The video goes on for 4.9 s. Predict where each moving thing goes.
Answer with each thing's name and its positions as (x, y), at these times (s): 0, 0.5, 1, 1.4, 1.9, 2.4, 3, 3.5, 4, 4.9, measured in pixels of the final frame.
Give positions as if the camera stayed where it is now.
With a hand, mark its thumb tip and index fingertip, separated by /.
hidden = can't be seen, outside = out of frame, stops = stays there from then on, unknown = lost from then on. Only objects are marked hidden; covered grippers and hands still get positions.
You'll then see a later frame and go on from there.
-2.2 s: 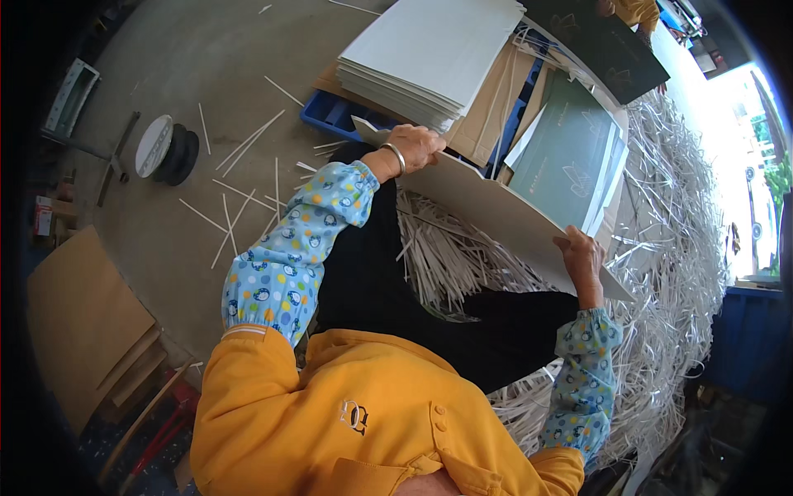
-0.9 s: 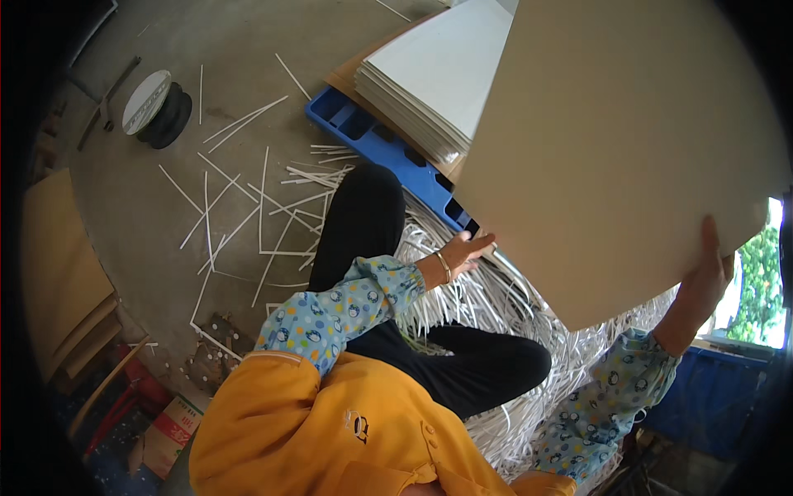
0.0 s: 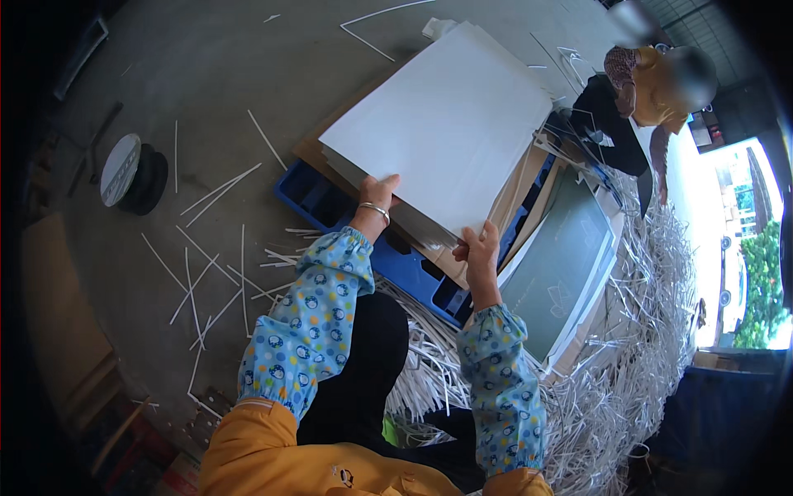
white-backed paperboard sheets: (440, 124) (468, 144) stops
green printed paperboard sheets: (558, 267) (558, 267) (558, 267) (558, 267) (544, 296) (540, 298) (559, 306) (532, 309) (516, 293) (520, 295)
left hand: (400, 174)/(393, 176) (418, 223)/(408, 227) (485, 284)/(484, 274) (476, 270)/(472, 262) (486, 300)/(472, 276) (487, 299)/(477, 281) (539, 281)/(534, 280) (457, 299)/(453, 292) (447, 302)/(442, 291) (432, 290)/(429, 276)
right hand: (467, 228)/(479, 221) (469, 305)/(471, 299) (462, 378)/(470, 372) (462, 384)/(471, 379) (464, 387)/(474, 380) (467, 387)/(478, 381) (499, 379)/(506, 377) (532, 364)/(535, 361) (498, 368)/(497, 371) (508, 351)/(518, 348)

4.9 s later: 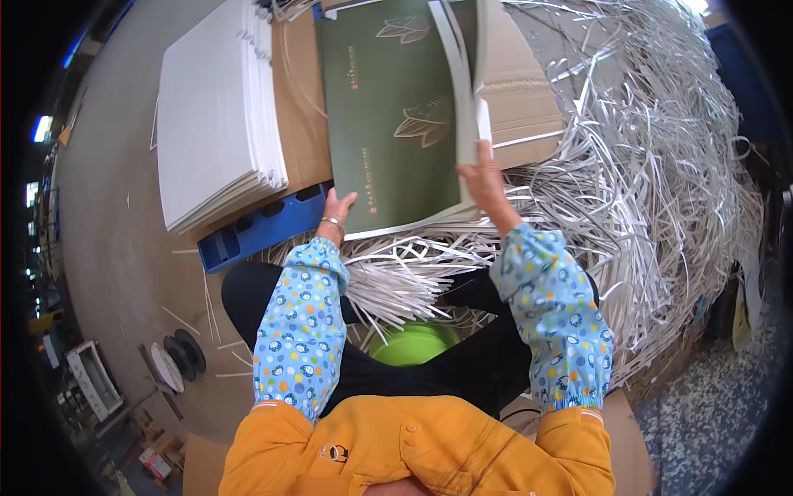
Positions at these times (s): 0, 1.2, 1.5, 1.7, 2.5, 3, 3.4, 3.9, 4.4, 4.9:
green printed paperboard sheets: (396, 118) (408, 170) (299, 217) (207, 276) (427, 238) (410, 255) (403, 269) (419, 263) (432, 241) (405, 261)
white paper trim strip: hidden (370, 259) (375, 246) (255, 391) (387, 300) (406, 336) (368, 204) hidden hidden hidden
left hand: (354, 195)/(345, 187) (353, 238)/(337, 217) (207, 258)/(199, 253) (98, 348)/(74, 340) (345, 258)/(339, 241) (332, 260)/(328, 246) (330, 254)/(327, 241) (332, 253)/(331, 244) (331, 257)/(328, 249) (325, 254)/(318, 245)
right hand: (459, 171)/(471, 156) (420, 203)/(427, 177) (479, 196)/(515, 152) (523, 171)/(561, 102) (552, 214)/(559, 198) (489, 238)/(498, 217) (502, 227)/(509, 239) (785, 242)/(785, 242) (543, 204)/(544, 170) (468, 238)/(471, 233)

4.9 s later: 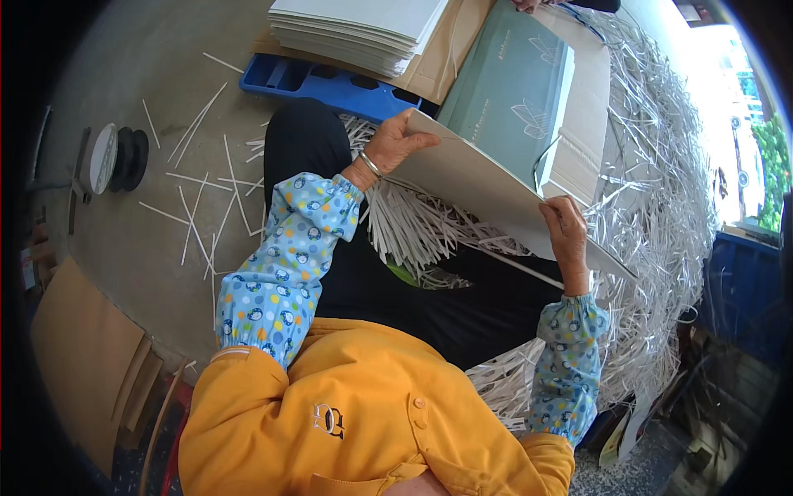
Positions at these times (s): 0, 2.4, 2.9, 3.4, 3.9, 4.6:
green printed paperboard sheets: (496, 192) (524, 209) (499, 218) (544, 219) (526, 241) (497, 230)
single green printed sheet: hidden hidden (623, 142) (554, 218) (530, 242) (500, 228)
left hand: (437, 140)/(434, 130) (443, 191)/(449, 186) (434, 204)/(449, 140) (460, 184)/(481, 168) (440, 214)/(461, 205) (398, 207)/(417, 202)

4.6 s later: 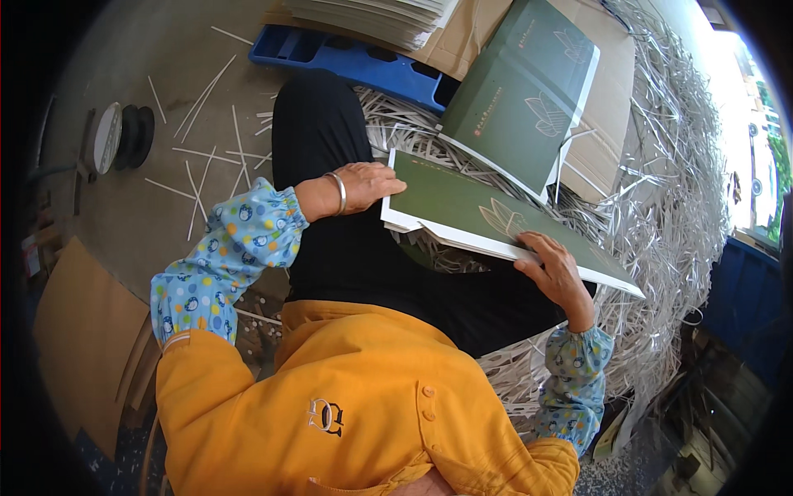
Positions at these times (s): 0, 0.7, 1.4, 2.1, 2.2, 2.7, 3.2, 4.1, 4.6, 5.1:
green printed paperboard sheets: (489, 221) (501, 208) (545, 156) (639, 47) (639, 68) (559, 94) outside outside outside outside
single green printed sheet: (489, 221) (501, 208) hidden hidden hidden hidden hidden hidden hidden hidden
left hand: (377, 192)/(400, 186) (418, 185)/(426, 176) (462, 102)/(447, 80) (451, 85)/(464, 88) (443, 85)/(461, 80) (382, 96)/(393, 90) (301, 20)/(302, 7) outside outside (269, 172)/(269, 170)
right hand: (518, 264)/(526, 239) (537, 234)/(541, 224) (626, 211)/(629, 203) unknown

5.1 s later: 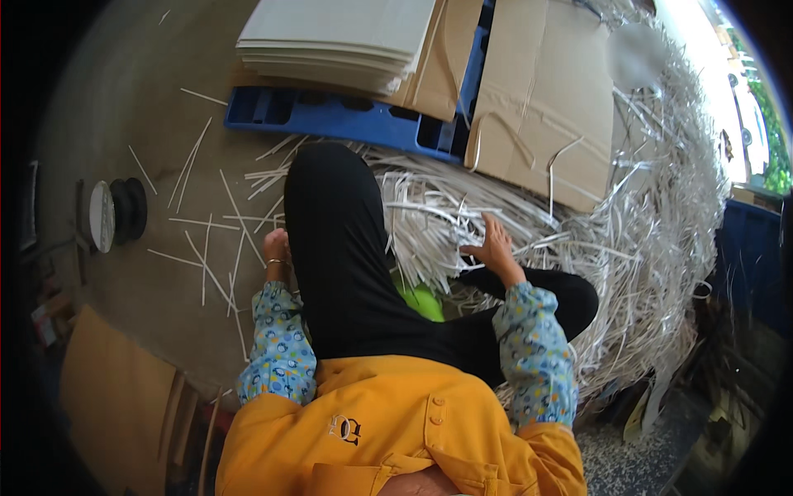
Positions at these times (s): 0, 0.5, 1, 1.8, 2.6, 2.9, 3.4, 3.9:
bundle of white paper strips: (440, 223) (440, 223) (430, 224) (515, 250) (607, 355) hidden hidden hidden
brown corrugated cardboard sheet: (545, 99) (545, 99) (545, 99) (545, 99) (545, 99) (550, 104) (596, 101) (695, 212)
left hand: (287, 229)/(286, 226) (277, 211)/(265, 194) (278, 191)/(271, 175) (382, 183)/(381, 169) (476, 156)/(469, 139) (464, 171)/(451, 155) (541, 185)/(533, 181) (624, 283)/(609, 288)
right hand: (462, 251)/(484, 215) (451, 227)/(472, 186) (444, 216)/(450, 187) (603, 278)/(600, 273) (634, 336)/(637, 322) (589, 280)/(590, 250) (578, 313)/(581, 291) (650, 341)/(638, 328)

